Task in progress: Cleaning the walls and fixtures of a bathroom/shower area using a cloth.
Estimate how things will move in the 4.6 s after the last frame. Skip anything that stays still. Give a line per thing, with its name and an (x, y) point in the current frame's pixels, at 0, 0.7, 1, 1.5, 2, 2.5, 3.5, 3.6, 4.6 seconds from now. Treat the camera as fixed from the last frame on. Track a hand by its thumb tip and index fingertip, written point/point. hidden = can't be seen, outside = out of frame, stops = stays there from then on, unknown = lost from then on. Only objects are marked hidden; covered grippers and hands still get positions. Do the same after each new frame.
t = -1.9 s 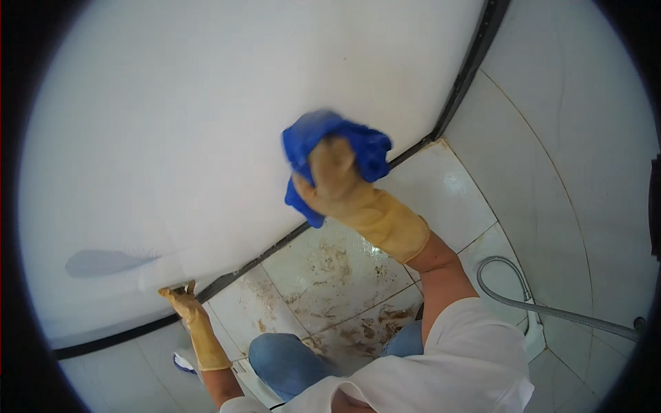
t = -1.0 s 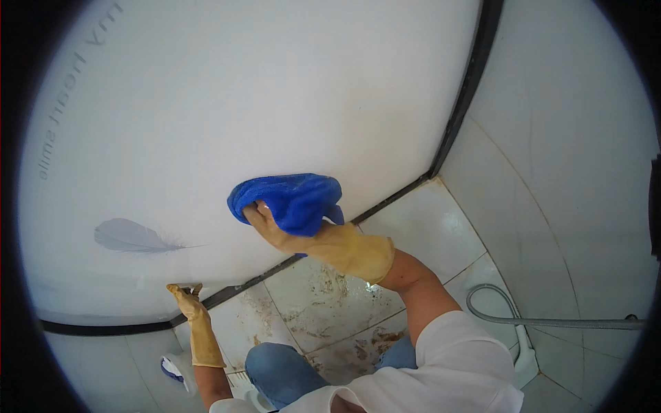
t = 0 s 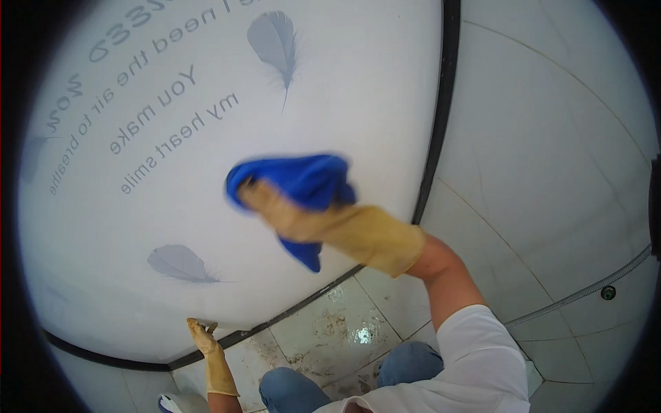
blue cleaning cloth: (299, 188) (542, 55) hidden (427, 218) (473, 228) (599, 155) (441, 239) (436, 239) (442, 215)
left hand: (188, 326)/(186, 321) (195, 318)/(199, 316) (194, 321)/(195, 319) (176, 329)/(181, 322) (186, 325)/(187, 319) (190, 320)/(200, 320) (182, 324)/(185, 322) stops

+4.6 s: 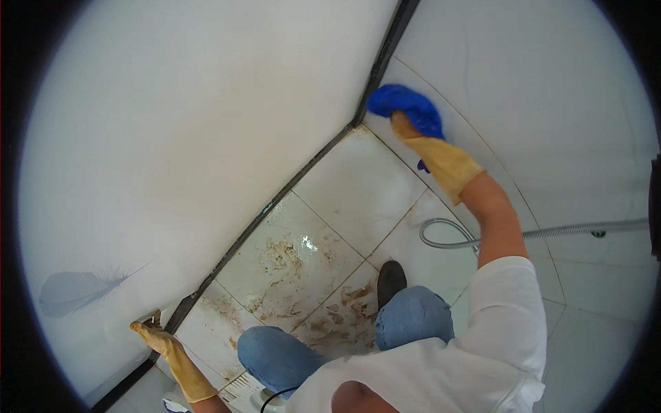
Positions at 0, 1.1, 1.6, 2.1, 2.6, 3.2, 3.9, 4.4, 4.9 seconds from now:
blue cleaning cloth: (409, 107) (396, 199) (367, 219) (345, 245) (335, 246) (426, 249) hidden (633, 161) (590, 187)
left hand: (130, 327)/(130, 314) (159, 330)/(159, 325) (290, 233)/(289, 213) (313, 240)/(329, 218) (298, 249)/(320, 217) (342, 235)/(347, 223) (361, 235)/(360, 229) (354, 230)/(348, 229) (342, 228)/(339, 226)
right hand: (394, 102)/(384, 92) (396, 185)/(386, 182) (378, 209)/(353, 181) (370, 240)/(353, 210) (379, 246)/(339, 234) (456, 258)/(437, 242) unknown

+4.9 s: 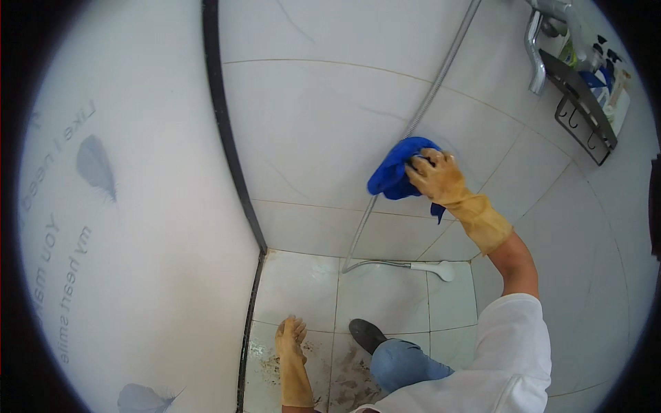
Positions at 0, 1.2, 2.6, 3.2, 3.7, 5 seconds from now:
blue cleaning cloth: (403, 169) (373, 182) (466, 86) outside (269, 39) (488, 55)
left hand: (292, 318)/(293, 319) (282, 322)/(284, 321) (287, 321)/(287, 321) (278, 325)/(279, 325) (276, 318)/(278, 319) (282, 322)/(283, 322)
right hand: (418, 180)/(409, 167) (382, 183)/(367, 177) (459, 97)/(460, 65) outside (293, 52)/(265, 33) (473, 62)/(499, 53)

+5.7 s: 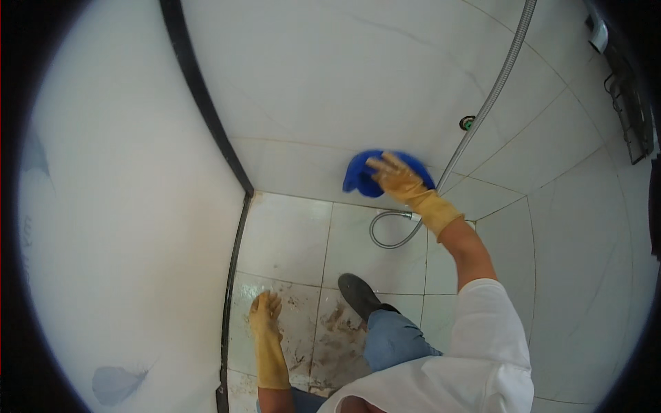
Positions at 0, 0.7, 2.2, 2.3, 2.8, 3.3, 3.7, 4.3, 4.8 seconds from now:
blue cleaning cloth: (380, 171) (360, 148) (328, 192) (328, 194) (375, 200) (311, 239) (325, 250) (329, 254) (390, 262)
left hand: (265, 293)/(267, 293) (305, 257)/(306, 258) (338, 278)/(316, 264) (336, 279)/(315, 265) (333, 267)/(316, 260) (293, 260)/(305, 247) (311, 262)/(312, 247) (325, 276)/(314, 245) (366, 246)/(351, 236)
right hand: (381, 177)/(375, 170) (365, 150)/(353, 142) (332, 200)/(320, 196) (330, 202)/(316, 196) (370, 211)/(369, 209) (325, 242)/(306, 249) (335, 237)/(327, 231) (360, 253)/(325, 224) (400, 265)/(389, 263)

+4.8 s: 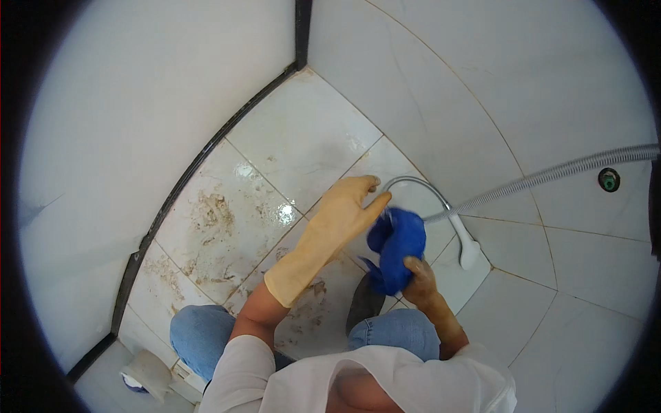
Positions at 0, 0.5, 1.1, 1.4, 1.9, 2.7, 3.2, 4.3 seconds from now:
blue cleaning cloth: (399, 248) (456, 269) (463, 105) (428, 132) (444, 148) (531, 186) (404, 133) (453, 182)
metal shower hose with white shower head: (460, 208) (442, 232) (349, 103) (350, 92) (333, 119) (331, 114) (357, 108) (362, 105)
left hand: (390, 211)/(378, 186) (434, 258)/(440, 222) (347, 117)/(337, 115) (362, 120)/(356, 120) (350, 134)/(342, 130) (348, 127)/(342, 128) (350, 120)/(345, 123) (334, 116)/(337, 117)
right hand: (407, 261)/(395, 248) (458, 276)/(455, 262) (446, 106)/(424, 86) (404, 141)/(402, 126) (417, 147)/(413, 150) (523, 183)/(509, 172) (379, 135)/(377, 120) (431, 184)/(429, 174)

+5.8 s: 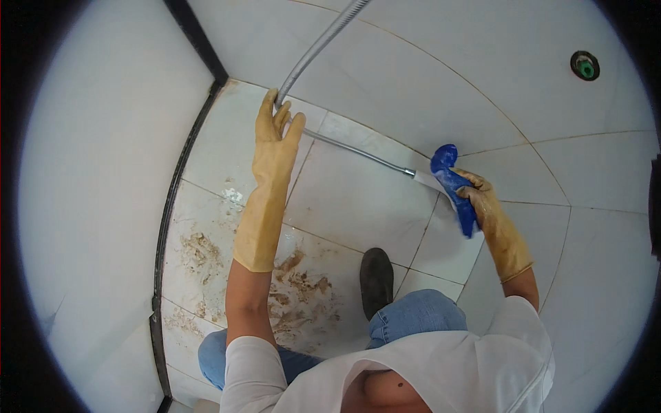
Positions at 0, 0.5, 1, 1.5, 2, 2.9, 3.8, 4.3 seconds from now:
blue cleaning cloth: (454, 188) (392, 187) (455, 119) (356, 108) (438, 160) (402, 204) (366, 153) (420, 159)
metal shower hose with white shower head: (285, 91) (294, 103) (302, 133) (302, 133) (291, 136) (303, 154) (282, 137) (295, 136)
left hand: (301, 116)/(275, 95) (318, 140)/(282, 107) (304, 144)/(288, 131) (297, 144)/(291, 139) (288, 146)/(286, 147) (292, 153)/(281, 151) (294, 152)/(294, 148) (306, 152)/(297, 145)
right hand: (462, 192)/(453, 173) (408, 173)/(387, 169) (438, 143)/(440, 120) (326, 119)/(316, 104) (429, 175)/(420, 164) (405, 188)/(401, 181) (380, 123)/(372, 126) (443, 131)/(429, 131)

